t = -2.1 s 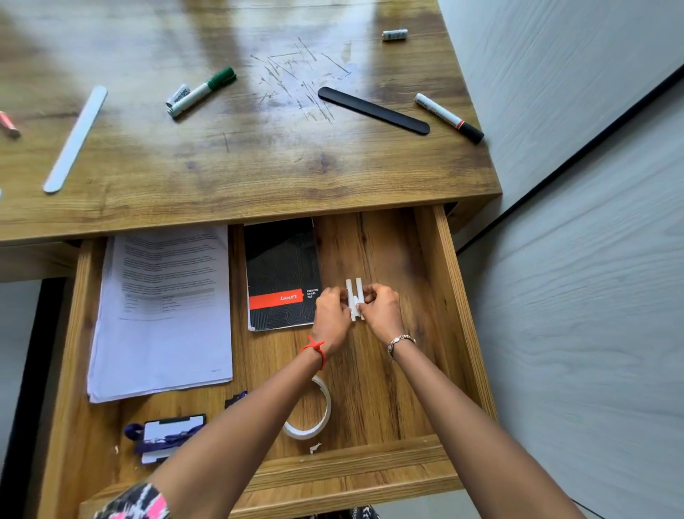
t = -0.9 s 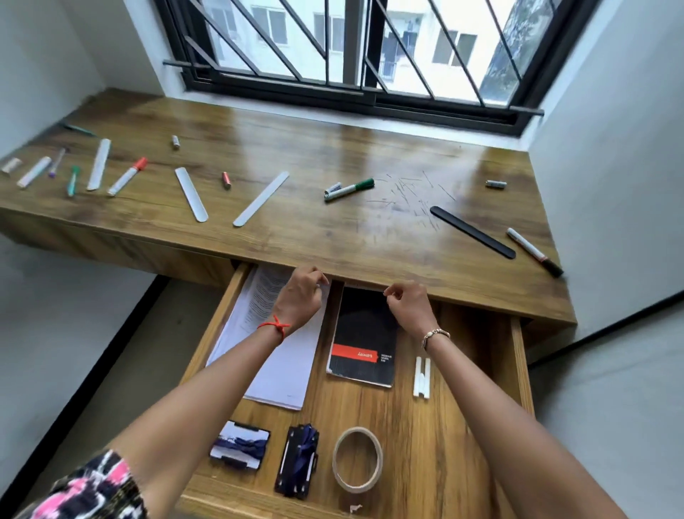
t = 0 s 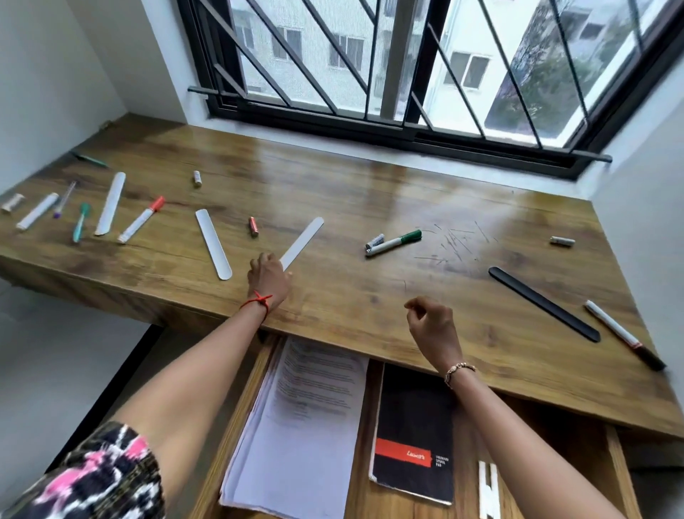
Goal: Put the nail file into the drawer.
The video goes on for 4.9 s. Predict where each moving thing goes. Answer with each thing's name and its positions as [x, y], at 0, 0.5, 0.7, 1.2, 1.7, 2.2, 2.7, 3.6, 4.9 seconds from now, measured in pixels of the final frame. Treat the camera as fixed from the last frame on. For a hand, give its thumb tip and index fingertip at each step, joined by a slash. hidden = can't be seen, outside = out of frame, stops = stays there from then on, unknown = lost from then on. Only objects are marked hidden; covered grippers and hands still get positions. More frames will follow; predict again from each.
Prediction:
white nail file: [296, 248] [297, 249] [320, 235] [377, 260] [414, 286] [415, 316] [315, 319] [185, 293] [228, 220]
black nail file: [544, 304] [544, 304] [544, 304] [542, 309] [467, 300] [423, 330] [302, 349] hidden hidden
left hand: [289, 271]/[276, 262] [285, 273]/[278, 270] [308, 259]/[307, 257] [364, 288]/[369, 285] [407, 306]/[407, 302] [410, 337]/[408, 317] [241, 325]/[250, 319] outside/[22, 313] [94, 208]/[96, 199]
right hand: [415, 311]/[406, 308] [429, 312]/[421, 308] [482, 309]/[481, 292] [539, 307]/[536, 296] [469, 282]/[462, 284] [396, 314]/[400, 316] [297, 321]/[295, 322] [144, 292]/[148, 294] [213, 227]/[221, 229]

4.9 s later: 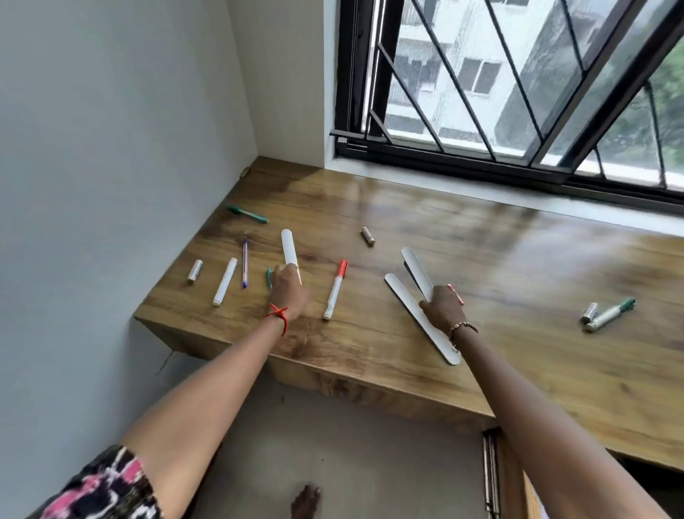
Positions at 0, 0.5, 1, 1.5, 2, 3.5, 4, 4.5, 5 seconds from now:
white nail file: [427, 290] [412, 293] [416, 300] [426, 300] [447, 319] outside outside outside outside
black nail file: hidden [409, 302] [412, 306] [420, 305] [440, 326] outside outside outside outside
white nail file: [421, 318] [409, 306] [427, 336] [435, 341] [423, 347] outside outside outside outside
white nail file: [292, 264] [293, 270] [295, 272] [306, 266] [384, 314] outside outside outside outside
left hand: [300, 284]/[293, 271] [295, 275]/[286, 270] [301, 279]/[293, 275] [306, 271]/[304, 277] [388, 334]/[394, 321] outside outside outside outside
right hand: [425, 303]/[428, 303] [406, 302]/[418, 295] [409, 306]/[417, 301] [419, 307]/[428, 303] [431, 320]/[432, 322] outside outside outside outside

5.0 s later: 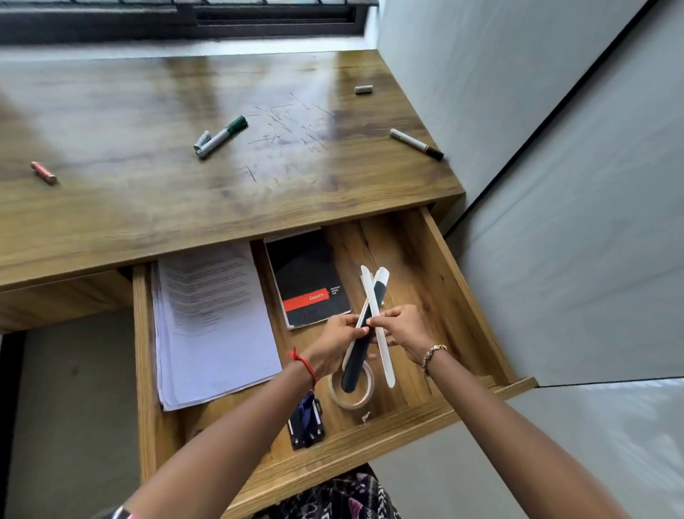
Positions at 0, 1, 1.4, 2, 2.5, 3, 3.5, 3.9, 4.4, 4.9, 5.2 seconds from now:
white nail file: [377, 326] [396, 252] [406, 256] [408, 259] [409, 261] [404, 252] stops
black nail file: [363, 335] [400, 280] [399, 270] [396, 259] [384, 262] stops
white nail file: [362, 319] [366, 277] [363, 277] [362, 279] [367, 285] [370, 290] [414, 324] [419, 341] [416, 339] [411, 326] [408, 322]
white nail file: [358, 324] [359, 289] [356, 289] [355, 291] [360, 297] [362, 302] [402, 338] [420, 350] [417, 352] stops
left hand: [367, 332]/[377, 326] [373, 289]/[364, 286] [368, 288]/[362, 285] [366, 290]/[359, 287] [370, 292]/[364, 292] [372, 299]/[365, 298] [408, 336]/[404, 334] [400, 337]/[397, 332] [372, 318]/[380, 315] [370, 324]/[377, 314] [374, 346]/[383, 332]
right hand: [366, 323]/[375, 327] [395, 255]/[397, 256] [404, 264]/[413, 257] [397, 274]/[394, 274] [396, 268]/[406, 262] [409, 270]/[408, 257] [419, 303]/[411, 309] [423, 337]/[424, 344] [428, 345]/[423, 341] [430, 327]/[426, 326] [431, 324]/[424, 325]

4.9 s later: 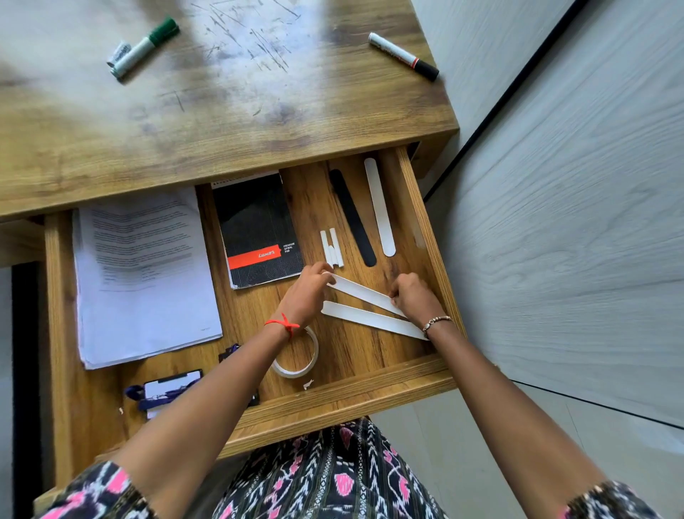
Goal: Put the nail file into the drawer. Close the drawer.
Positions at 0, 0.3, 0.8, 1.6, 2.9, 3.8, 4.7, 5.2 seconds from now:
wooden drawer: [251, 303] [251, 303] [251, 303] [251, 303] [251, 303] [253, 300] [244, 220] [242, 195]
bunch of white chalk sticks: [331, 248] [331, 248] [331, 248] [329, 246] [310, 263] [310, 263] hidden hidden
left hand: [325, 289]/[335, 278] [327, 314]/[341, 298] [327, 315]/[343, 302] [319, 272]/[319, 239] [265, 422]/[259, 373] [248, 425]/[254, 402] [232, 289]/[225, 249] [218, 237]/[191, 158]
right hand: [397, 295]/[394, 294] [398, 292]/[392, 292] [395, 303]/[390, 301] [333, 259]/[336, 245] [292, 409]/[301, 377] [278, 431]/[300, 376] [259, 282]/[260, 232] [261, 225]/[235, 149]

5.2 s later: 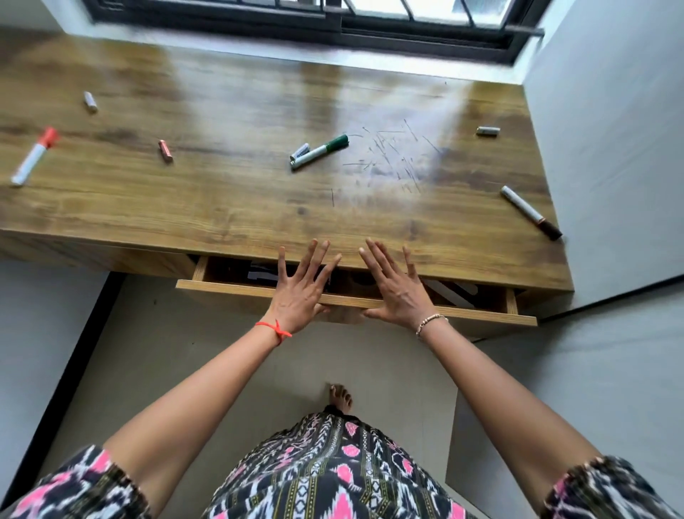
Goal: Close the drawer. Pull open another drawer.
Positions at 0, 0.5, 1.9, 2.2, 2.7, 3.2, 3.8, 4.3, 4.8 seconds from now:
wooden drawer: [356, 287] [350, 281] [374, 296] [374, 296] [374, 296] hidden hidden hidden hidden
wooden drawer: hidden hidden [41, 252] [41, 252] [41, 252] [41, 252] [65, 257] [75, 258] [32, 281]
left hand: [320, 314]/[330, 248] [325, 280]/[338, 235] [192, 302]/[185, 266] [96, 340]/[88, 302] [2, 326]/outside [24, 282]/[25, 272] [23, 247]/[56, 256] outside/[51, 259] outside
right hand: [362, 318]/[365, 249] [364, 284]/[364, 236] [236, 263]/[245, 237] [170, 305]/[162, 298] [108, 305]/[106, 303] [102, 285]/[127, 274] [108, 273]/[114, 265] [118, 282]/[113, 275] outside

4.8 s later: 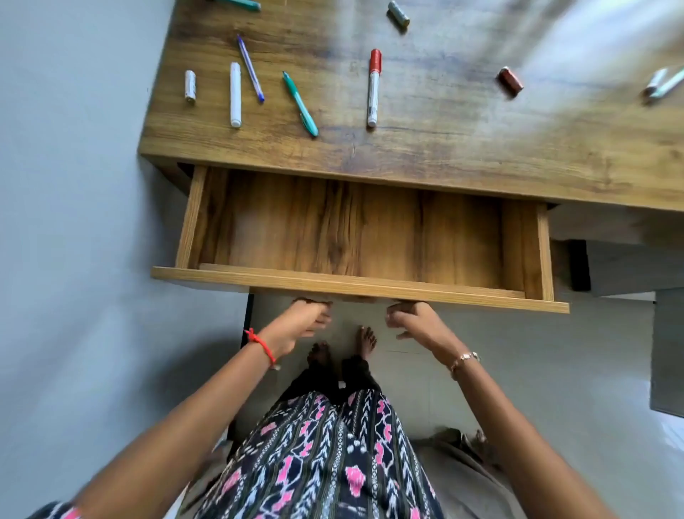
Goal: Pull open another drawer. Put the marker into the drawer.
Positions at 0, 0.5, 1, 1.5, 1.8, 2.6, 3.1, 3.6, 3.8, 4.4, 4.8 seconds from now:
wooden drawer: [361, 235] [360, 261] [358, 274] [353, 283] [356, 289] [352, 295] [373, 292] stops
white marker: [235, 94] [235, 94] [235, 94] [235, 94] [235, 94] [235, 94] [235, 94] [235, 94] [235, 94] [218, 88] [269, 105]
left hand: [329, 304]/[334, 313] [356, 360]/[358, 332] [357, 400]/[358, 368] [353, 435]/[352, 398] [354, 449]/[353, 410] [352, 474]/[349, 432] [275, 278]/[281, 264] [212, 115]/[210, 105] [230, 101]/[199, 83] [224, 94]/[208, 93] [273, 123]/[257, 127]
right hand: [389, 316]/[384, 323] [396, 342]/[395, 345] [396, 378]/[393, 380] [392, 413]/[389, 406] [389, 425]/[388, 414] [382, 449]/[386, 436] [361, 288]/[359, 288] [305, 119]/[304, 128] [297, 113]/[300, 122] [302, 111]/[304, 120] [266, 94]/[270, 101]

